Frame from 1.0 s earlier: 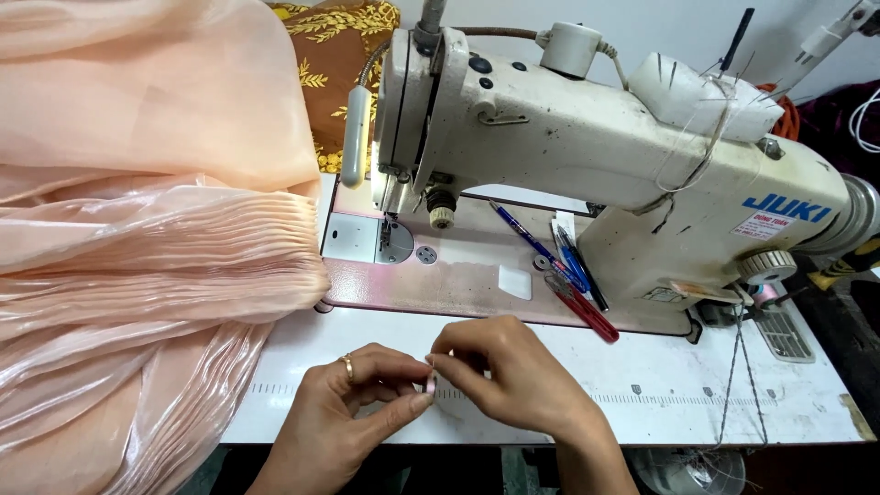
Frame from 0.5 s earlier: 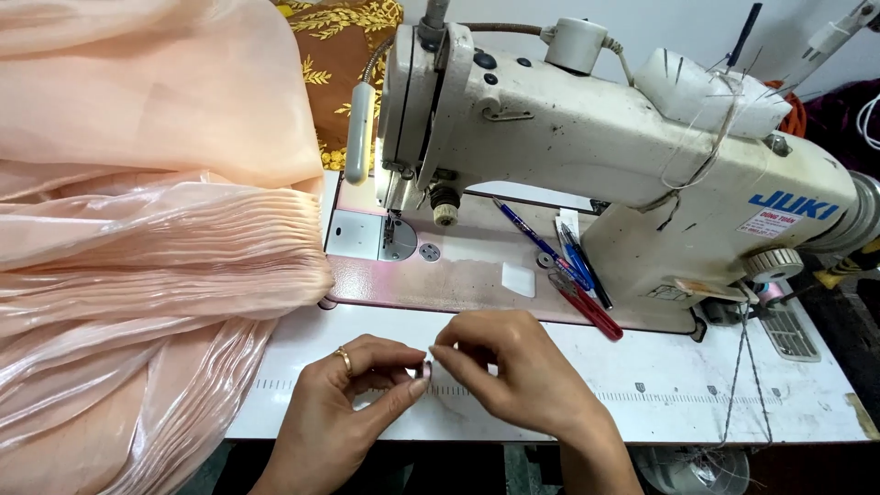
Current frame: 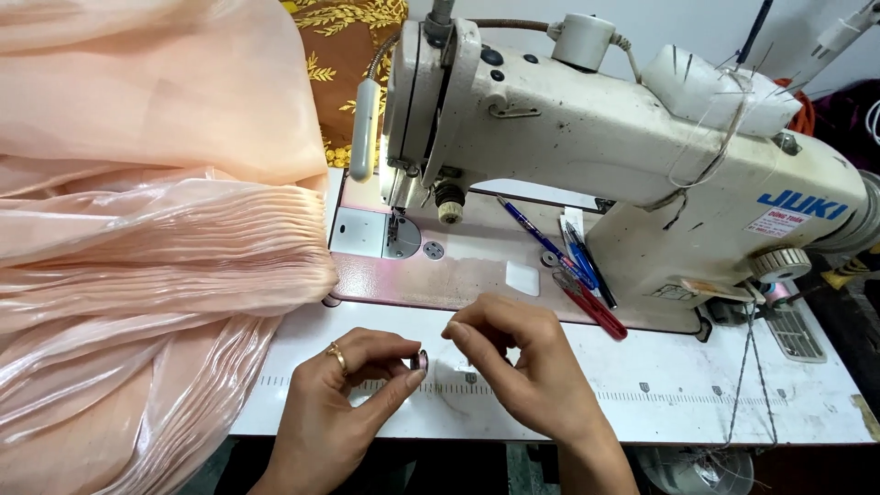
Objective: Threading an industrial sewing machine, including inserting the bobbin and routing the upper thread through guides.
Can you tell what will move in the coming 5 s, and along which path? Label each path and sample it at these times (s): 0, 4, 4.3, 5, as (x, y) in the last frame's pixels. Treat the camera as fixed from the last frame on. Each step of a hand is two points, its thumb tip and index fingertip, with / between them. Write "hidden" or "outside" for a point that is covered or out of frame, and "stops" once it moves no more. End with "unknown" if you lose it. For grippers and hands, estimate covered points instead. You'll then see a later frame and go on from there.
metal bobbin case: hidden hidden (406, 370) (474, 307)
right hand: (452, 328)/(449, 347) (450, 229)/(445, 249) (462, 281)/(447, 308) (482, 307)/(463, 322)

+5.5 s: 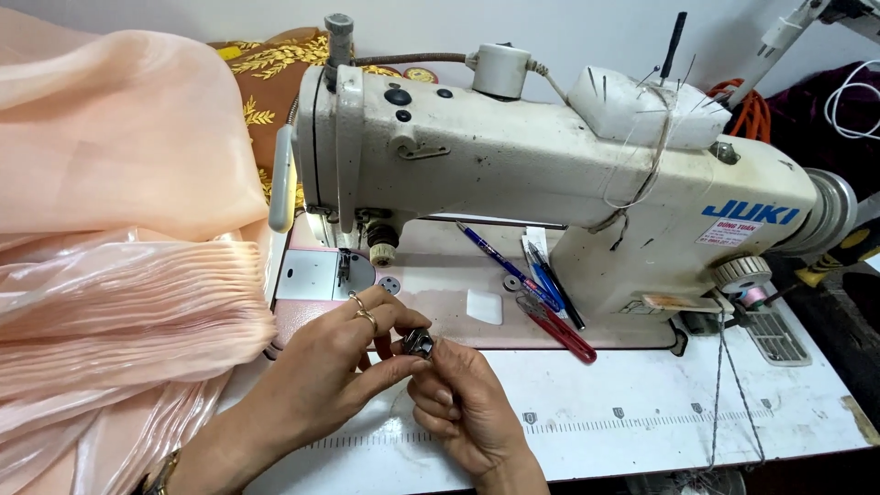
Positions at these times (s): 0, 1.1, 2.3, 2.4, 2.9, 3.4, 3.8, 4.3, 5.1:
metal bobbin case: (418, 344) (355, 339) (389, 333) stops
dark perforated metal bobbin: hidden hidden (497, 374) (492, 376) (491, 372) (485, 367) (480, 363) hidden hidden
left hand: (422, 363)/(426, 332) (371, 352)/(359, 325) (422, 383)/(450, 366) (420, 382)/(445, 364) (418, 397)/(445, 372) (410, 384)/(417, 352) (416, 395)/(432, 362) (405, 391)/(417, 355) (425, 365)/(437, 341)
right hand: (432, 341)/(403, 351) (614, 309)/(586, 297) (443, 367)/(441, 378) (435, 365)/(434, 378) (438, 370)/(436, 378) (420, 379)/(417, 379) (433, 353)/(432, 360) (417, 401)/(428, 411) (474, 356)/(455, 304)

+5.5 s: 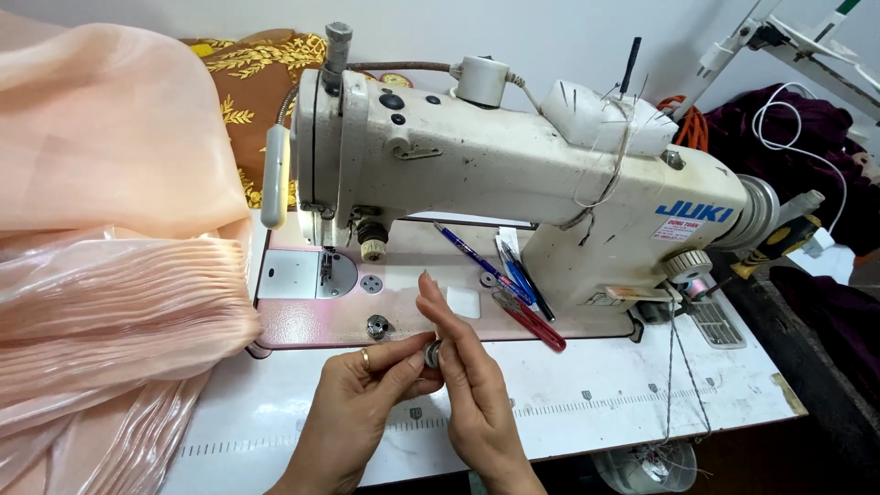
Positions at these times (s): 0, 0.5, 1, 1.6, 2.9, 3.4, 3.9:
metal bobbin with pink thread: (433, 355) (440, 362) (446, 369) (467, 335) (534, 297) outside (586, 351)
left hand: (420, 358)/(432, 333) (408, 365)/(418, 344) (439, 367)/(433, 346) (454, 341)/(460, 315) unknown
right hand: (444, 346)/(415, 301) (417, 374)/(400, 339) (443, 380)/(443, 342) (463, 346)/(463, 312) (520, 304)/(526, 275) outside (587, 367)/(589, 342)

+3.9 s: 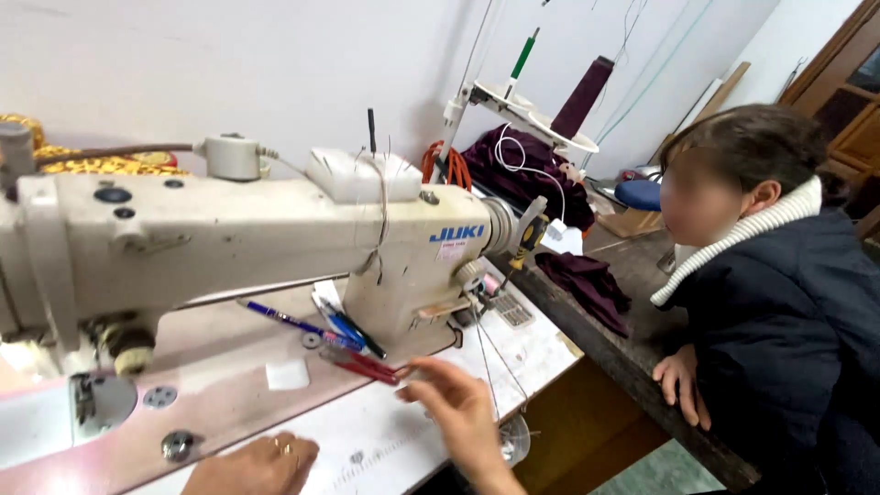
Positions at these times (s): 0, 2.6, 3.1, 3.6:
metal bobbin with pink thread: (404, 374) (478, 168) (502, 204) (481, 233)
right hand: (408, 388)/(405, 364) (488, 170)/(473, 160) (512, 198)/(494, 199) (508, 182)/(487, 169)

